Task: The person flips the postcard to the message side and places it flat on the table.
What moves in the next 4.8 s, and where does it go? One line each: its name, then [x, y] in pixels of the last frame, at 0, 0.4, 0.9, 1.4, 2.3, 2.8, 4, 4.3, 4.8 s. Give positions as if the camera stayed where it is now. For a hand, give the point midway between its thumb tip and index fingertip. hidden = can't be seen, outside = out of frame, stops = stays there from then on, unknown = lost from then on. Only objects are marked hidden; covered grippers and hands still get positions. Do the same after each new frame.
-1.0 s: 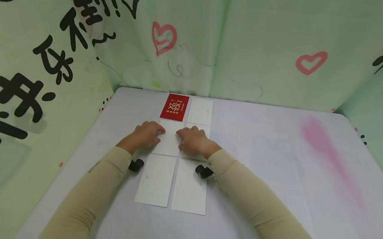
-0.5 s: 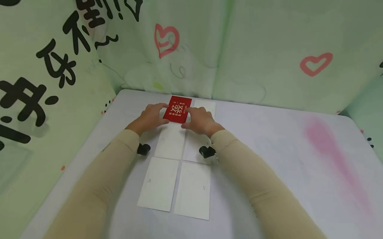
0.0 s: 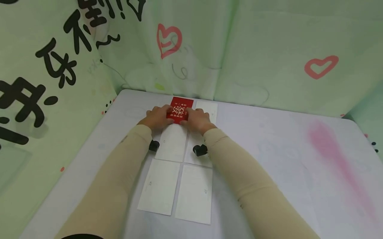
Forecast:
red postcard with white back: [180, 110] [180, 111] [179, 110] [180, 108] [178, 102] [180, 99] [182, 107] stops
left hand: [179, 115] [178, 116] [178, 114] [176, 110] [172, 97] [177, 98] [179, 110] [179, 110] [179, 113]
right hand: [189, 117] [189, 119] [190, 119] [193, 118] [196, 101] [196, 101] [195, 113] stops

